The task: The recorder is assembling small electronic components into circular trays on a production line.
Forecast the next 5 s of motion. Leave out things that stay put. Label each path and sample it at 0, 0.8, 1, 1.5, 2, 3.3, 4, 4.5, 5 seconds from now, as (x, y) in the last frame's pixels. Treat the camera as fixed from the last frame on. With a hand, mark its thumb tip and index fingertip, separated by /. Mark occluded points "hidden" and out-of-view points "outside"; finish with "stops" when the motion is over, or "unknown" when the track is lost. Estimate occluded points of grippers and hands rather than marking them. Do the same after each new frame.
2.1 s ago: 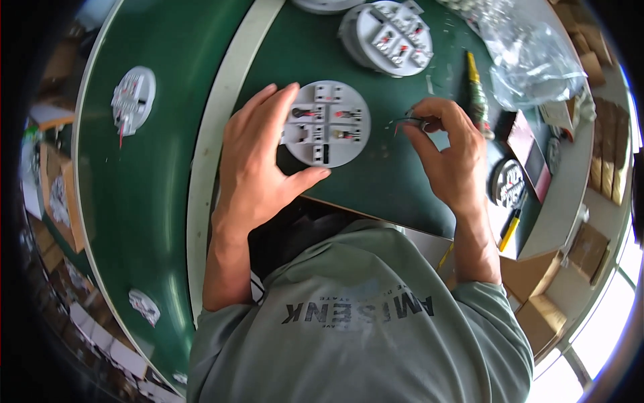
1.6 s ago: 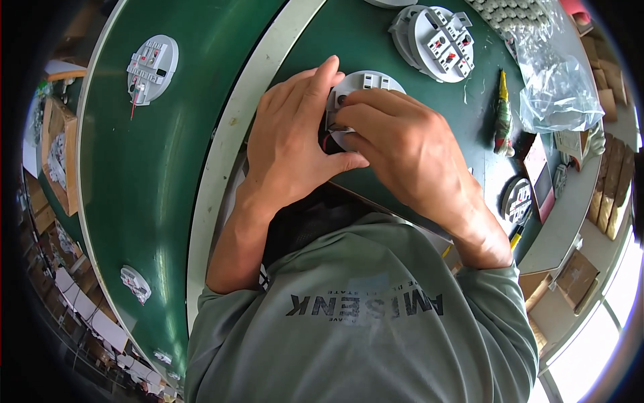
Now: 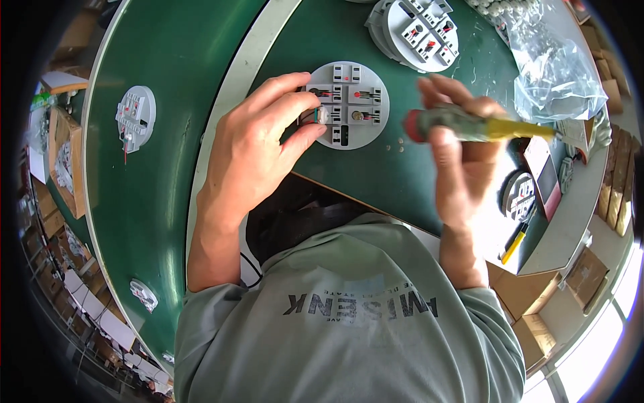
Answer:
round gray plastic tray: (345, 105) (347, 74) (354, 73) (359, 64) (361, 53) (398, 37) (403, 39) (406, 39) (411, 39)
glue tube with yellow nozzle: (473, 127) (410, 84) (421, 73) (460, 81) (464, 57) (462, 54) (532, 73) stops
small component with red and black wires: (322, 115) (335, 94) (340, 89) (342, 80) (345, 68) (374, 53) stops
left hand: (314, 127)/(311, 102) (328, 106)/(322, 68) (332, 99)/(323, 71) (326, 82)/(327, 59) (325, 73)/(333, 46) (383, 81)/(368, 2) (387, 83)/outside (386, 80)/outside (394, 79)/(397, 12)
right hand: (440, 125)/(466, 96) (353, 104)/(362, 59) (360, 98)/(372, 55) (413, 87)/(425, 60) (396, 63)/(418, 26) (427, 52)/(445, 31) (420, 62)/(419, 46) (451, 53)/(453, 43) (557, 51)/(556, 44)

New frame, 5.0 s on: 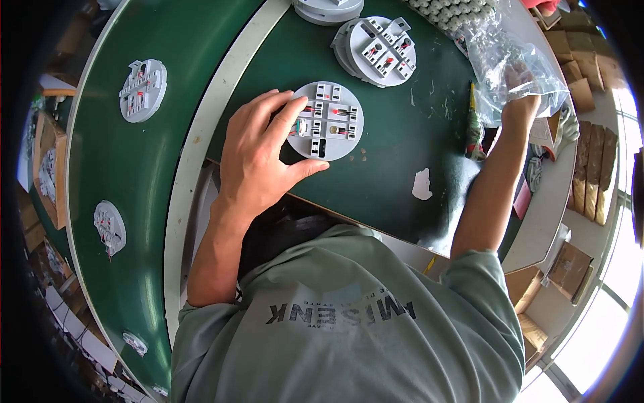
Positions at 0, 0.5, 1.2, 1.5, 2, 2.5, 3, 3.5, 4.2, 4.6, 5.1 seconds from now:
round gray plastic tray: (324, 121) (332, 104) (305, 98) (304, 93) (302, 89) (309, 80) (318, 73) (301, 44) (174, 7) stops
round gray plastic tray: hidden hidden hidden hidden hidden hidden hidden hidden (182, 5) (147, 114) (332, 68)
small component with red and black wires: (300, 127) (301, 108) hidden hidden hidden hidden hidden hidden hidden hidden hidden
left hand: (314, 164)/(303, 98) (328, 147)/(300, 90) (289, 64)/(267, 97) (283, 62)/(265, 96) (283, 58)/(268, 91) (291, 51)/(272, 86) (298, 46)/(281, 79) (285, 24)/(276, 53) (188, 47)/(176, 32) (128, 109)/(129, 110) (298, 63)/(299, 55)
right hand: (513, 70)/(512, 60) (487, 46)/(488, 43) (492, 46)/(493, 45) (495, 45)/(495, 41) (494, 46)/(497, 44) (495, 47)/(493, 46) (497, 47)/(498, 46) (510, 63)/(513, 59) (510, 57)/(510, 51) (507, 67)/(507, 65) (387, 91)/(390, 82)

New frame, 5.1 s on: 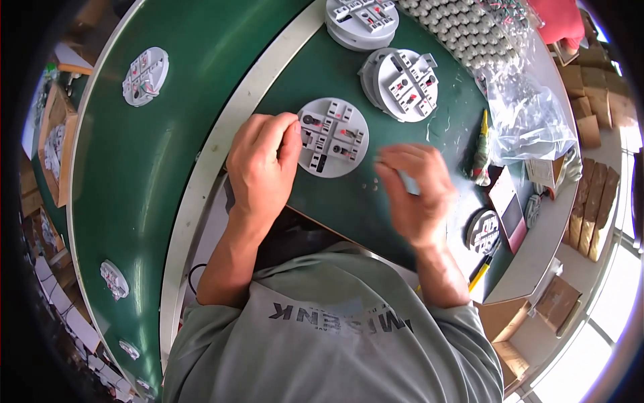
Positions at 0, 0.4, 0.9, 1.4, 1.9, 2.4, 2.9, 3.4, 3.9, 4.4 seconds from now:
small component with red and black wires: hidden hidden hidden (513, 27) (526, 33) (414, 172) (305, 154) (309, 144) (313, 146) (320, 140)
left hand: (291, 126)/(292, 117) (293, 133)/(294, 124) (292, 134)/(298, 123) (290, 133)/(294, 122) (285, 134)/(292, 123) (300, 144)/(303, 107) (316, 178)/(311, 101) (318, 174)/(313, 104) (310, 168)/(306, 127) (314, 149)/(310, 122)
right hand: (392, 163)/(396, 156) (343, 167)/(340, 153) (538, 40)/(541, 30) (520, 29)/(528, 24) (530, 39)/(534, 30) (413, 183)/(420, 173) (319, 164)/(310, 155) (327, 170)/(313, 155) (473, 146)/(487, 129) (486, 164)/(512, 141)

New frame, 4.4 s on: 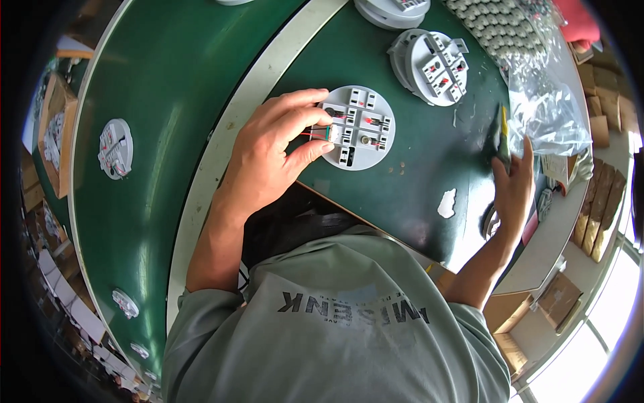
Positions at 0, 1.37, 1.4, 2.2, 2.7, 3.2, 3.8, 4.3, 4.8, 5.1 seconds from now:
round gray plastic tray: (353, 128) (350, 120) (352, 120) (357, 110) (365, 96) (342, 78) stops
glue tube with yellow nozzle: (504, 144) (414, 140) (431, 140) (487, 147) stops
small component with red and black wires: (330, 133) outside stops
left hand: (324, 145)/(321, 118) (324, 154)/(332, 87) (325, 154)/(333, 87) (338, 151)/(343, 79) (339, 115)/(340, 90) (298, 36)/(322, 92) (294, 35)/(325, 82) stops
right hand: (498, 163)/(526, 141) (368, 139)/(398, 118) (387, 139)/(421, 118) (368, 131)/(370, 117) (550, 161)/(550, 154) (520, 85)/(523, 81) (526, 83)/(529, 83) (529, 85)/(533, 85) stops

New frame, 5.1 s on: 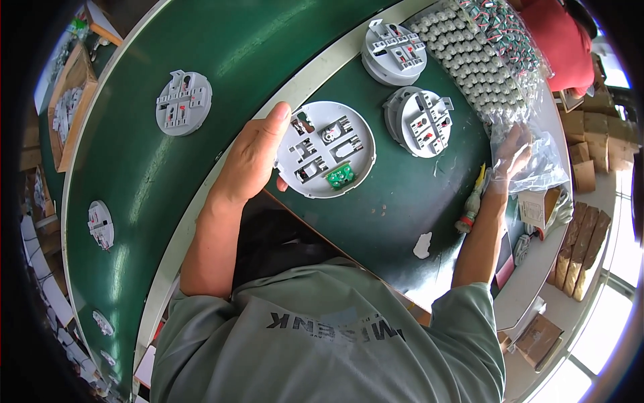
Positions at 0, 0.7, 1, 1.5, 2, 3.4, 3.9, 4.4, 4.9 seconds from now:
round gray plastic tray: (325, 149) (205, 72) stops
round gray plastic tray: (183, 103) (181, 123) (181, 128) (356, 155) (355, 156) (361, 158) (356, 152) (369, 147) (364, 137)
glue tube with yellow nozzle: (473, 203) (473, 203) (473, 203) (473, 203) (473, 203) (473, 203) (473, 203) (474, 180) (414, 171)
small component with red and black wires: hidden hidden hidden hidden hidden (346, 171) (331, 166) (349, 153) (349, 153)
left hand: (276, 103)/(308, 146) (203, 66)/(189, 49) (169, 96)/(170, 92) (313, 133)/(314, 129) (316, 143)/(317, 137) (331, 187)/(342, 124) (334, 184)/(343, 123) (342, 182)/(353, 121) (341, 171)/(346, 116)
right hand: (516, 126)/(521, 124) (508, 123)/(510, 118) (511, 131)/(512, 125) (472, 190)/(477, 183) (351, 184)/(353, 171) (352, 177)/(360, 160) (341, 178)/(341, 167) (471, 179)/(488, 171) (386, 169)/(413, 144)

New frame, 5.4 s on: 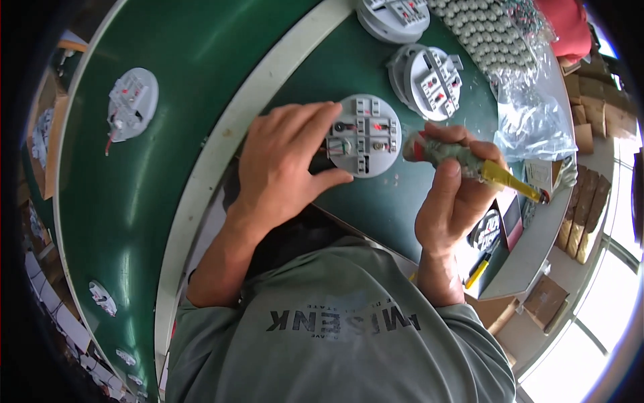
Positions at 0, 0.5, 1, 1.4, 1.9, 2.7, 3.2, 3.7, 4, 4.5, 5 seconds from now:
round gray plastic tray: (362, 136) (361, 129) (370, 129) (373, 127) (367, 110) (371, 113) (364, 116) (363, 117) (366, 114) (225, 3) (180, 28)
glue tube with yellow nozzle: (473, 165) (427, 150) (485, 128) stops
left hand: (339, 173)/(339, 110) (336, 166)/(343, 104) (356, 169)/(374, 95) (366, 164)/(377, 87) (373, 77)/(353, 102) (373, 48)/(337, 104) (366, 47)/(338, 103) (364, 50)/(343, 100) (362, 46)/(348, 95) (245, 13)/(219, 1) outside
right hand: (417, 158)/(444, 135) (403, 151)/(427, 129) (440, 148)/(455, 127) (392, 144)/(395, 132) (548, 151)/(549, 143) (511, 85)/(516, 87) (519, 89)/(526, 92) (524, 94)/(526, 97) (518, 100)/(521, 100) (544, 129)/(543, 118) (501, 97)/(507, 92)

